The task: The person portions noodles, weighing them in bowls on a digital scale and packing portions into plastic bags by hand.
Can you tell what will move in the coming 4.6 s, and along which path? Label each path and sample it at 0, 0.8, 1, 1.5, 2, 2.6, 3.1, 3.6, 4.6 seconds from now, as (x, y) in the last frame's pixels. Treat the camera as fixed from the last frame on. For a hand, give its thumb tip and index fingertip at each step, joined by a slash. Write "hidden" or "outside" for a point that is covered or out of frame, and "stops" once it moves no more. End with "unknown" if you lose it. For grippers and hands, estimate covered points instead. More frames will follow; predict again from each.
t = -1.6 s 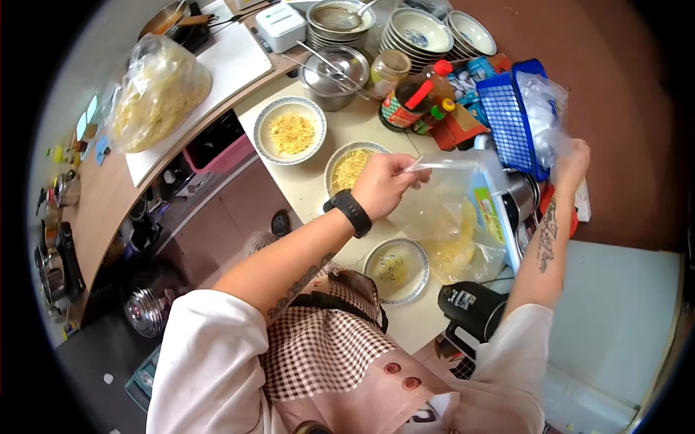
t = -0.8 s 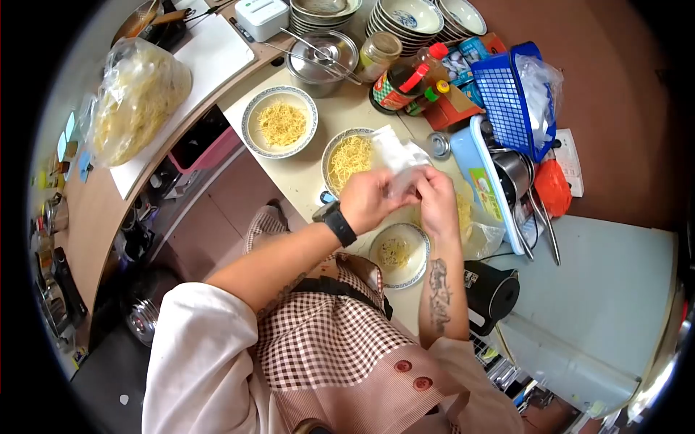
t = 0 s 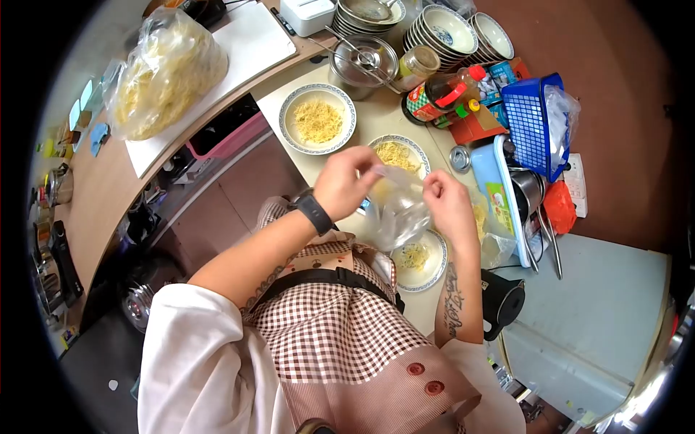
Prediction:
small clear plastic bag: (397, 208) (367, 231) (366, 230) (367, 198) (405, 186) (395, 166) (436, 178) (426, 185) (408, 182)
portion of yellow noodles: (396, 157) (378, 170) (376, 171) (448, 178) (442, 202) (429, 182) (436, 173) (425, 184) (404, 182)
left hand: (382, 170)/(377, 172) (346, 203)/(337, 203) (343, 201)/(337, 196) (373, 173)/(372, 166) (405, 164)/(428, 150) (435, 230)/(466, 213) (417, 234)/(419, 222) (416, 160)/(414, 142) (392, 183)/(393, 185)
right hand: (427, 192)/(430, 184) (378, 181)/(388, 148) (377, 182)/(380, 158) (441, 185)/(433, 156) (441, 220)/(422, 177) (421, 187)/(398, 177) (449, 169)/(438, 162) (443, 198)/(453, 182) (447, 186)/(451, 177)

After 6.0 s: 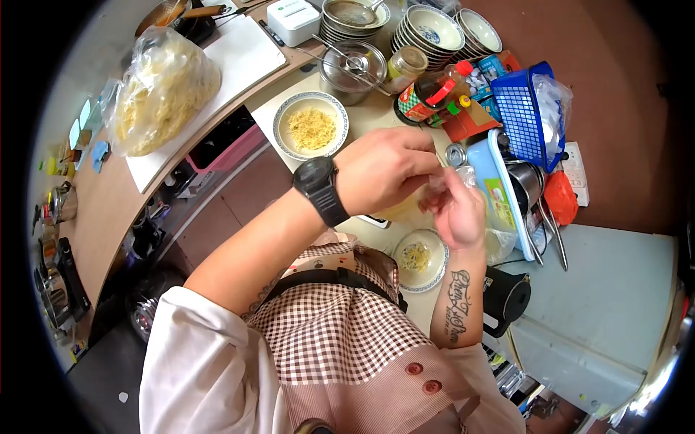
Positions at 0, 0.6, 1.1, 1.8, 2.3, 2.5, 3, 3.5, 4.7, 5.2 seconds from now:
small clear plastic bag: (418, 201) (407, 201) (324, 220) (118, 85) (149, 63) hidden hidden hidden hidden hidden
portion of yellow noodles: (402, 206) (400, 204) (322, 222) (118, 85) (149, 63) hidden hidden hidden hidden hidden
portion of yellow noodles: hidden hidden hidden hidden hidden hidden hidden (469, 213) (402, 173) (391, 172)
open clear bag of loose noodles: (495, 237) (495, 237) (495, 237) (495, 237) (495, 237) (495, 237) (495, 237) (482, 224) (470, 224) (470, 224)
left hand: (420, 184)/(440, 167) (442, 154)/(444, 163) (363, 165)/(366, 162) (129, 71)/(135, 65) (162, 77)/(152, 65) (160, 82)/(155, 72) (343, 112)/(358, 102) (431, 246)/(453, 228) (388, 254)/(393, 244) (359, 250)/(360, 242)
right hand: (451, 171)/(432, 169) (445, 165)/(453, 166) (344, 237)/(353, 234) (325, 188)/(327, 192) (282, 199)/(289, 196) (278, 198)/(284, 193) (444, 225)/(450, 219) (446, 221)/(465, 211) (408, 177)/(417, 166) (421, 251)/(425, 243)

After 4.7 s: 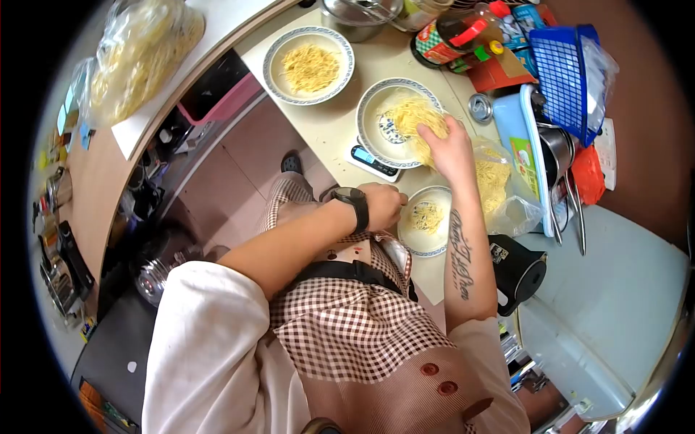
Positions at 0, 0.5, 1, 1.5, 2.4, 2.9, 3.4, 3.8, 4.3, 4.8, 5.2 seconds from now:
small clear plastic bag: hidden hidden hidden hidden hidden hidden (607, 118) (632, 112) (613, 179) (433, 220) (359, 152)
portion of yellow noodles: (418, 123) (398, 120) stops
left hand: (396, 217)/(402, 205) (362, 211)/(364, 201) (361, 219)/(360, 208) (366, 214)/(368, 209) (390, 216)/(386, 209) (406, 139)/(397, 138) (431, 181)/(427, 179) (458, 185)/(453, 182) (592, 179)/(600, 155) (463, 179)/(437, 181) (370, 158)/(341, 168)
right hand: (424, 127)/(437, 116) (435, 217)/(439, 208) (427, 227)/(430, 226) (431, 223)/(440, 217) (433, 160)/(439, 143) (442, 222)/(445, 207) (610, 122)/(616, 122) (658, 127)/(652, 125) (642, 182)/(636, 181) (434, 187)/(434, 186) (390, 172)/(390, 167)

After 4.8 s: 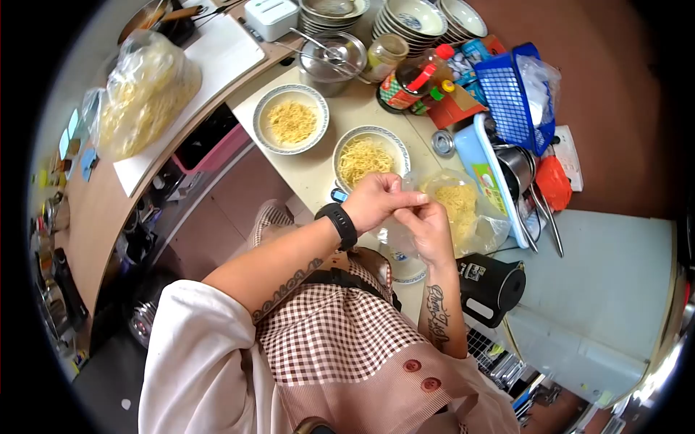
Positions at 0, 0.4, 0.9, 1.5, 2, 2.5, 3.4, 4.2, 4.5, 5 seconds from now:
small clear plastic bag: (400, 233) (336, 187) (347, 202) (327, 218) (333, 224) (350, 216) (378, 168) (384, 195) (387, 209) (396, 196)
portion of yellow noodles: (365, 161) (365, 161) (365, 161) (356, 163) (356, 167) (433, 191) (374, 163) (379, 196) (382, 214) (375, 175)
left hand: (420, 197)/(398, 201) (345, 192)/(323, 201) (322, 192)/(323, 179) (290, 205)/(288, 190) (300, 206)/(300, 193) (331, 173)/(332, 176) (352, 151)/(347, 154) (434, 188)/(438, 174) (420, 172)/(420, 150) (425, 173)/(416, 180)
right hand: (397, 207)/(397, 206) (362, 200)/(362, 197) (393, 183)/(397, 189) (367, 156)/(381, 137) (357, 168)/(358, 143) (429, 196)/(409, 166) (410, 174)/(424, 163) (412, 174)/(413, 150) (431, 161)/(418, 159) (437, 167)/(447, 166)

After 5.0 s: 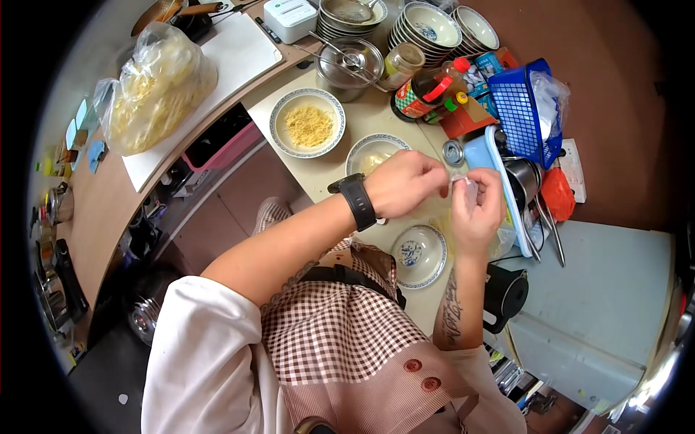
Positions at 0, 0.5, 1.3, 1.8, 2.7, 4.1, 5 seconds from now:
small clear plastic bag: (418, 206) (390, 151) (216, 96) (120, 84) hidden hidden hidden
portion of yellow noodles: (398, 186) (393, 149) (217, 98) (120, 84) hidden hidden hidden
left hand: (446, 186)/(437, 191) (382, 99)/(377, 109) (199, 120)/(197, 117) (132, 93)/(133, 87) (317, 118)/(318, 106) (487, 225)/(480, 207) (458, 182)/(453, 175)
right hand: (457, 180)/(466, 179) (399, 244)/(407, 246) (361, 197)/(360, 194) (306, 204)/(310, 197) (389, 217)/(392, 210) (504, 223)/(497, 219) (492, 232)/(497, 230)

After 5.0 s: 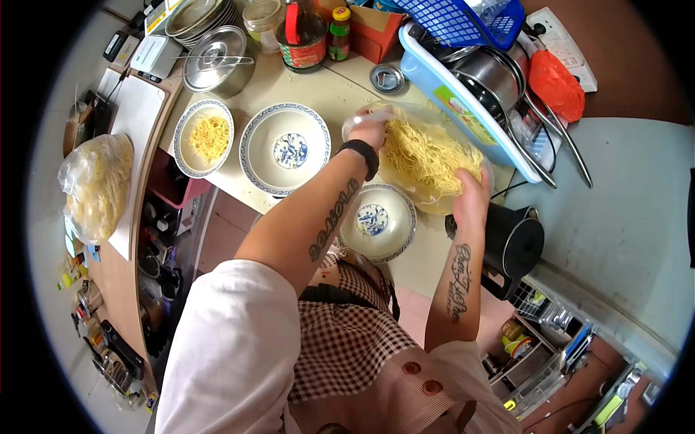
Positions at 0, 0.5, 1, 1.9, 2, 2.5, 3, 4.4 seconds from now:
portion of yellow noodles: (434, 157) (476, 177) (519, 188) (654, 243) (665, 256) hidden (266, 157) (207, 178)
left hand: (390, 115)/(383, 109) (416, 146)/(415, 126) (417, 170)/(420, 157) (411, 189)/(422, 153) (408, 201)/(422, 169) (292, 250)/(298, 234) (222, 243)/(225, 240) (232, 226)/(235, 223)
right hand: (460, 168)/(475, 159) (505, 191)/(499, 161) (551, 195)/(541, 163) unknown

